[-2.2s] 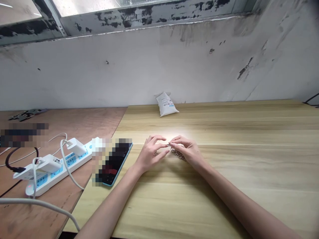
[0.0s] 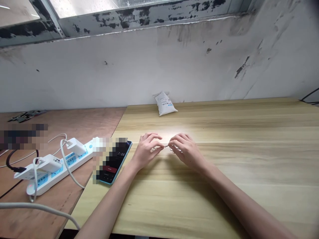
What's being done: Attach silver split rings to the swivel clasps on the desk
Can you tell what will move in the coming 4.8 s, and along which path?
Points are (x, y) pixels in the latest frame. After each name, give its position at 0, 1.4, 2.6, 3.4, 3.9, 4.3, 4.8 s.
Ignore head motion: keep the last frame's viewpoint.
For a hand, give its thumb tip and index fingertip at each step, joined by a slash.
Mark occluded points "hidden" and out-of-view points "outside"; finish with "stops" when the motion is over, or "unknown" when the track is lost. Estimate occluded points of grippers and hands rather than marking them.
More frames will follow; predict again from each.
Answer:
silver swivel clasp: (167, 146) (168, 137) stops
silver split ring: (164, 147) (162, 138) stops
left hand: (163, 147)/(164, 148) (159, 146)/(160, 146) stops
right hand: (171, 145)/(169, 147) (174, 140)/(170, 138) (169, 143)/(168, 145) (169, 143)/(168, 145) (169, 143)/(167, 145) (169, 143)/(168, 146) (169, 144)/(169, 147)

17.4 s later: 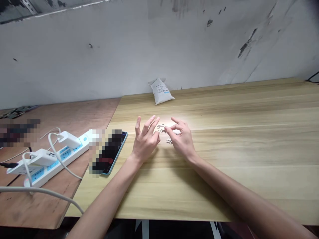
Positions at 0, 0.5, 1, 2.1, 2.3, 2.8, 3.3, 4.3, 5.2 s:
right hand: (165, 127)/(166, 133) (166, 127)/(166, 132) (167, 127)/(167, 132) (167, 128)/(167, 134) (168, 128)/(169, 135) (165, 127)/(166, 133) (161, 134)/(165, 138) (160, 138)/(160, 138) (168, 134)/(168, 137)

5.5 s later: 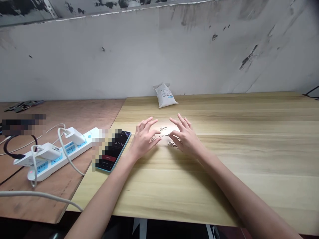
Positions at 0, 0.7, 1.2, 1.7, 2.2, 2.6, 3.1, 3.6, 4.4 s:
silver swivel clasp: (166, 135) (165, 140) (166, 140) (175, 121) stops
silver split ring: (163, 136) (163, 140) (162, 140) (172, 121) stops
left hand: (160, 138)/(160, 134) (161, 140)/(161, 140) (160, 140)/(159, 141) (159, 139)/(158, 140) (158, 138)/(158, 140) (158, 135)/(159, 137) (161, 138)/(163, 136) stops
right hand: (172, 136)/(171, 138) (168, 141)/(169, 143) (169, 140)/(169, 142) (177, 137)/(176, 137) (173, 136)/(176, 141) (179, 135)/(179, 139) (177, 138)/(178, 141) (174, 140)/(177, 144) (167, 139)/(168, 141)

